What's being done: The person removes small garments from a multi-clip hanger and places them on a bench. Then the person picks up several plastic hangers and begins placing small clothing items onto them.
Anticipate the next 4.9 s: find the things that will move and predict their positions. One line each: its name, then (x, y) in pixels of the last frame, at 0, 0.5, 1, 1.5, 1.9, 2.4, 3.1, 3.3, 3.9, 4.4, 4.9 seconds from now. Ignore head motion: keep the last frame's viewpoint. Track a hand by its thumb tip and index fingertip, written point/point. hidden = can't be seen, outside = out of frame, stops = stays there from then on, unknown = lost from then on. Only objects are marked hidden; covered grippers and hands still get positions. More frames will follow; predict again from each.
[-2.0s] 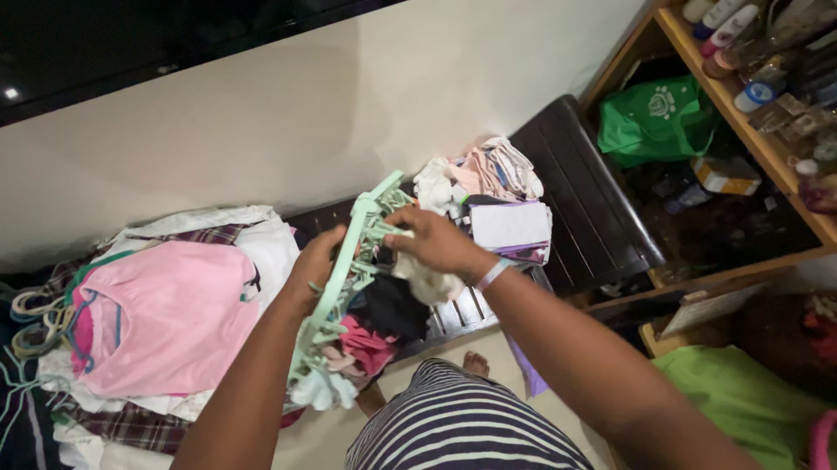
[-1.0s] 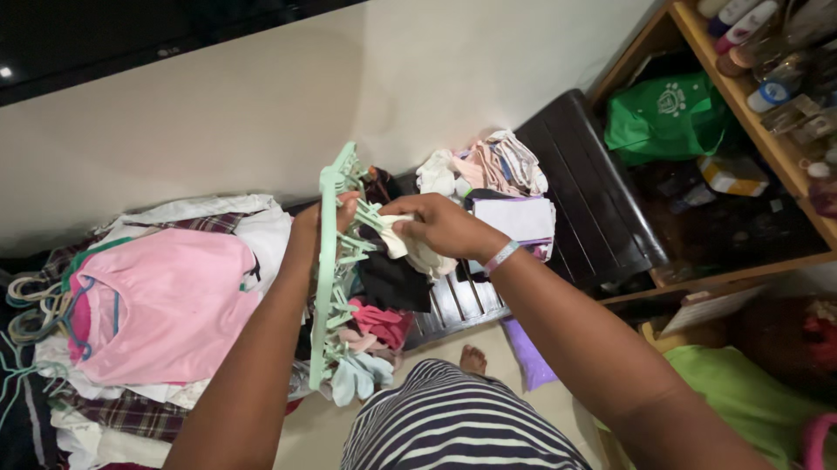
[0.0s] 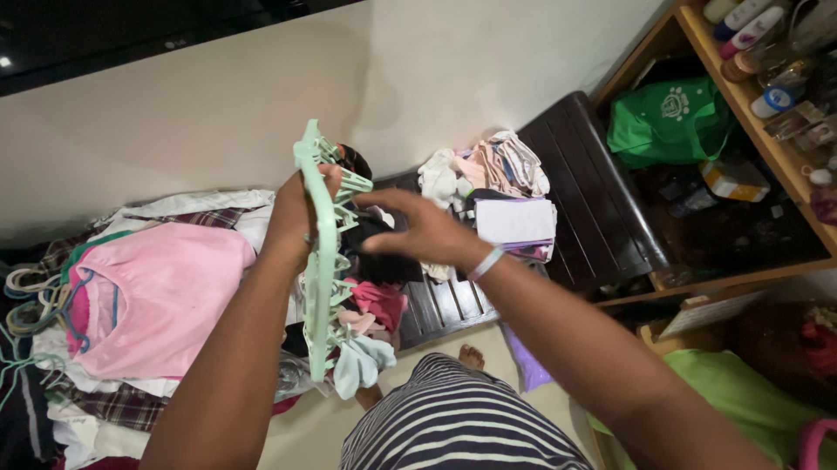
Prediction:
mint green multi-clip hanger: (324, 248) (320, 248) (318, 249) (314, 255) (304, 267) (297, 259) (317, 243) (308, 239) (305, 246) (319, 227) (287, 223)
black small garment: (386, 258) (418, 255) (431, 317) stops
purple small garment: hidden (370, 242) (365, 264) (370, 255) (372, 261) (406, 266) (433, 276) stops
hot pink small garment: (379, 302) (374, 291) (371, 305) (375, 299) (359, 309) (365, 296) (382, 290) (379, 294) (374, 301) (372, 303) (338, 294)
pale pink small garment: (360, 322) (356, 315) (350, 330) (359, 327) (350, 337) (363, 327) (383, 323) (377, 327) (379, 323) (362, 332) (322, 332)
pale blue socks: (362, 363) (358, 355) (350, 367) (363, 365) (358, 373) (368, 360) (373, 351) (368, 355) (376, 353) (349, 367) (314, 370)
left hand: (338, 171)/(338, 173) (343, 213)/(307, 179) (344, 221)/(288, 155) (328, 224)/(283, 150) (318, 222)/(289, 156) (266, 178)/(289, 162) (323, 236)/(292, 149) (314, 229)/(282, 140) (278, 224)/(273, 129) (330, 296)/(302, 261) (277, 262)/(272, 255)
right hand: (370, 249)/(359, 202) (367, 204)/(373, 198) (351, 223)/(347, 209) (352, 218)/(352, 221) (355, 215)/(343, 203) (377, 234)/(373, 215) (365, 237)/(356, 206) (360, 234)/(360, 213) (305, 236)/(298, 224) (322, 211)/(325, 198) (350, 215)/(360, 189)

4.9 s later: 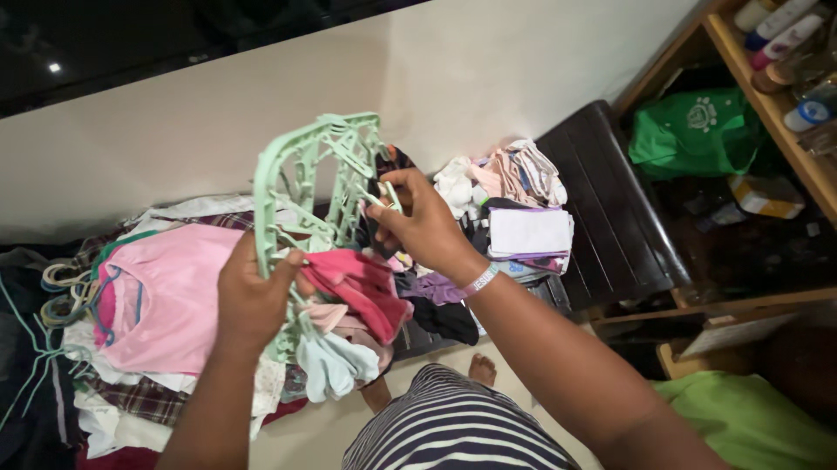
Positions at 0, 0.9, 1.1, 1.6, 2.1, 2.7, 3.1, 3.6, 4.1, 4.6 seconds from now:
mint green multi-clip hanger: (311, 215) (317, 214) (318, 218) (317, 218) (310, 222) (319, 229) (329, 228) (330, 226) (327, 227) (351, 219)
hot pink small garment: (358, 287) (363, 290) (365, 296) (368, 295) (351, 307) (351, 316) (357, 314) (360, 310) (345, 311) (359, 312)
pale pink small garment: (343, 324) (337, 334) (338, 343) (337, 346) (319, 358) (319, 365) (324, 362) (327, 358) (315, 357) (325, 351)
pale blue socks: (333, 360) (320, 371) (321, 380) (318, 385) (295, 397) (295, 402) (300, 397) (302, 393) (289, 389) (298, 387)
left hand: (301, 253)/(296, 247) (288, 245)/(289, 226) (280, 248)/(289, 221) (280, 244)/(295, 215) (267, 259)/(280, 237) (267, 258)/(295, 241) (285, 258)/(309, 243) (284, 260)/(299, 255) (285, 257)/(303, 247) (313, 237)/(328, 232)
right hand: (373, 209)/(383, 184) (351, 204)/(347, 194) (354, 204)/(349, 194) (358, 209)/(362, 178) (351, 219)/(351, 195) (357, 220)/(351, 191) (355, 222)/(359, 210) (359, 223)/(351, 210) (362, 218)/(353, 212) (380, 211)/(375, 199)

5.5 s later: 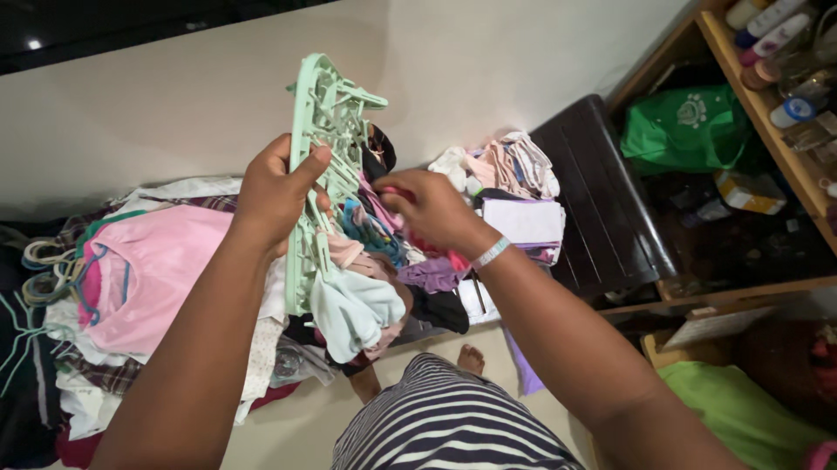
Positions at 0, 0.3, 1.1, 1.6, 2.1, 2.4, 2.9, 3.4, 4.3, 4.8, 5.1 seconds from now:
mint green multi-clip hanger: (324, 176) (317, 189) (327, 225) (329, 222) (329, 215) (326, 218) (334, 250) (315, 232) (334, 189) (346, 170) (352, 173)
hot pink small garment: (429, 242) (427, 276) (427, 276) (427, 276) hidden hidden hidden hidden hidden hidden hidden
pale pink small garment: (356, 258) (383, 285) (397, 249) (434, 262) (439, 233) stops
pale blue socks: (356, 311) (356, 310) (357, 309) (366, 299) (378, 287) (386, 277) (383, 280) (411, 239) (440, 285) stops
maroon small garment: hidden hidden (334, 362) (352, 347) (365, 335) (385, 325) (365, 354) (371, 327) (328, 345) (338, 325) (343, 332)
off-white small garment: hidden hidden hidden hidden hidden hidden (359, 305) (363, 279) (338, 286) (351, 271) (355, 276)
teal blue socks: (370, 231) hidden hidden hidden hidden hidden hidden (359, 244) (368, 264) (403, 245) (441, 250)
left hand: (331, 151)/(330, 155) (318, 143)/(323, 136) (345, 189)/(334, 151) (349, 205)/(342, 158) (340, 184)/(331, 151) (334, 189)/(328, 170) (345, 227)/(339, 215) (307, 191)/(317, 203) (323, 157)/(334, 170) (331, 131)/(340, 145) (335, 135)/(343, 146)
right hand: (383, 199)/(377, 184) (348, 233)/(343, 210) (369, 200)/(368, 188) (372, 234)/(370, 208) (362, 259)/(357, 216) (358, 238)/(368, 225) (359, 250)/(362, 237) (391, 241)/(394, 210) (357, 189)/(353, 208) (374, 168)/(378, 181) (376, 177)/(379, 173)

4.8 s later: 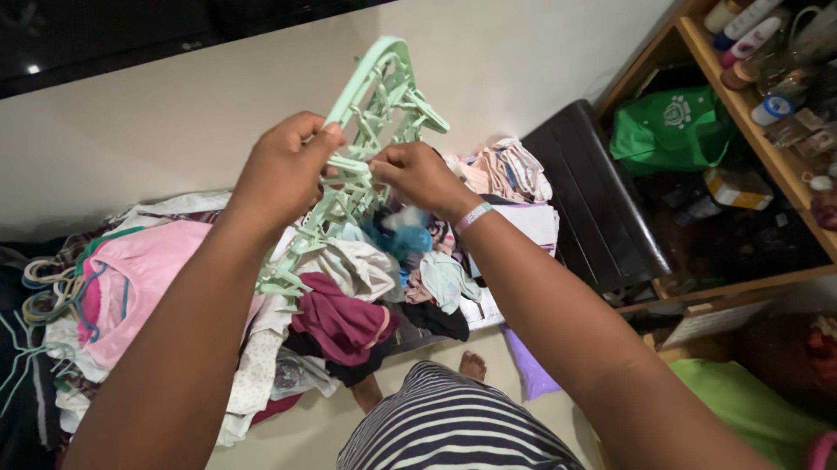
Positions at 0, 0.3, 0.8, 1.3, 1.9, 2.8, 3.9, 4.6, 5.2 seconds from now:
mint green multi-clip hanger: (351, 170) (356, 173) (334, 156) (321, 197) (352, 237) (347, 194) (350, 219) (346, 221) (340, 224)
maroon small garment: (343, 320) (343, 330) (379, 302) (375, 324) (366, 354) (411, 316) (440, 287) (438, 303) (446, 311)
off-white small garment: (356, 268) (359, 273) (371, 276) (380, 280) (392, 285) hidden hidden (386, 258) (382, 260)
teal blue socks: (407, 236) (443, 246) hidden hidden (473, 313) (473, 313) (473, 313) (473, 313) hidden
royal blue small garment: hidden hidden hidden hidden hidden (344, 309) hidden hidden (338, 343)
left hand: (336, 131)/(345, 144) (340, 134)/(347, 146) (331, 98)/(348, 110) (327, 180)/(316, 159) (354, 252)/(350, 234) (358, 203)/(349, 179) (367, 234)/(318, 178) (374, 250)/(312, 167) (345, 214)/(302, 149)
right hand: (377, 169)/(381, 181) (380, 177)/(382, 174) (330, 250)/(333, 217) (321, 255)/(312, 242) (370, 207)/(358, 226) (376, 274)/(375, 231) (400, 216)/(401, 217) (391, 251)/(390, 252) (392, 250)/(387, 222)

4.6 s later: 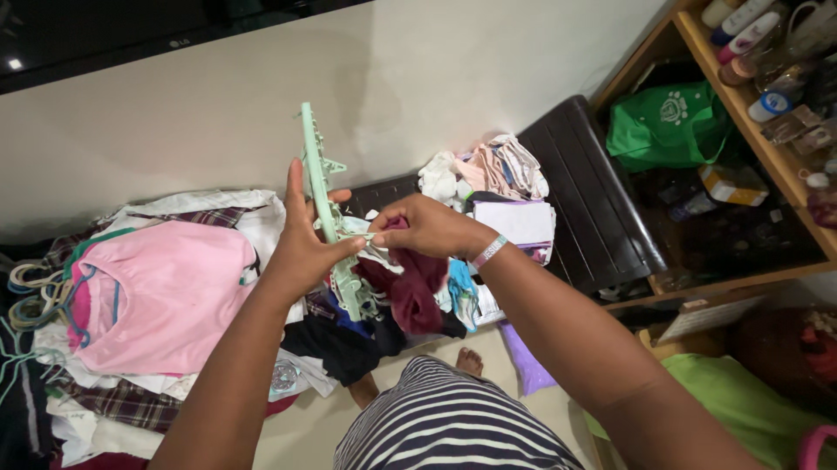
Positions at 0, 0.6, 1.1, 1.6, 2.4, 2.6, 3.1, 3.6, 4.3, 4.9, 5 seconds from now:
mint green multi-clip hanger: (330, 215) (323, 218) (328, 210) (336, 190) (336, 209) (335, 209) (335, 209) (337, 174) (344, 170) (346, 161) (351, 161)
off-white small garment: (373, 251) (357, 254) (372, 259) (381, 262) (372, 264) (369, 265) (377, 247) (366, 254) (378, 252) (425, 303) (425, 303)
black underwear with lettered waistband: hidden hidden hidden (343, 339) (358, 341) (362, 338) (362, 344) (343, 323) (346, 323) stops
royal blue small garment: hidden (328, 337) (326, 333) (324, 330) (310, 347) hidden hidden hidden hidden hidden hidden
left hand: (360, 243)/(292, 162) (327, 207)/(281, 145) (332, 215)/(307, 164) (349, 275)/(338, 246) (340, 233)/(332, 225) (336, 233)/(331, 224) (317, 215)/(319, 227) (292, 179)/(297, 213) (322, 176)/(319, 202) (304, 169)/(305, 199) (307, 171)/(309, 199)
right hand: (377, 243)/(376, 244) (378, 242)/(372, 215) (337, 227)/(318, 214) (351, 194)/(331, 181) (355, 241)/(343, 217) (353, 246)/(337, 223) (401, 221)/(406, 210) (349, 202)/(359, 184) (362, 181)/(356, 174) (386, 169)/(385, 147) (376, 172)/(378, 144)

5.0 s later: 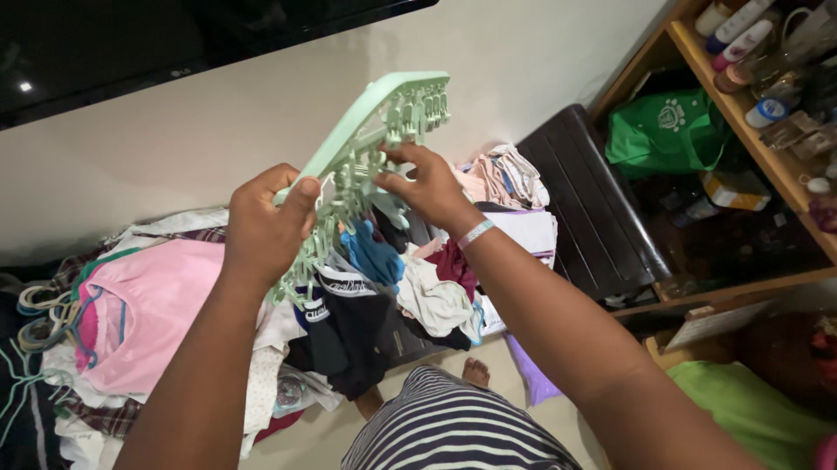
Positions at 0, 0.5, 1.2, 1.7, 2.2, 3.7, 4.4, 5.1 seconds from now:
mint green multi-clip hanger: (356, 170) (355, 176) (349, 162) (343, 157) (332, 160) (320, 169) (343, 163) (369, 225)
black underwear with lettered waistband: (351, 322) (344, 326) (348, 321) (382, 313) (403, 299) hidden hidden hidden
royal blue small garment: hidden hidden hidden (340, 328) (371, 321) (413, 299) (417, 282) (428, 289)
red small garment: hidden hidden hidden hidden (333, 304) (368, 315) (377, 312) (383, 331)
left hand: (315, 178)/(315, 206) (319, 183)/(315, 206) (265, 164)/(281, 200) (336, 159)/(324, 170) (356, 162)/(332, 159) (337, 154)/(319, 155) (334, 170)/(325, 127) (374, 240)/(368, 243)
right hand: (379, 182)/(381, 154) (376, 173)/(366, 170) (402, 199)/(396, 198) (332, 246)/(329, 235) (350, 222)/(351, 195) (380, 246)/(379, 231) (371, 204)/(372, 207) (420, 171)/(411, 174)

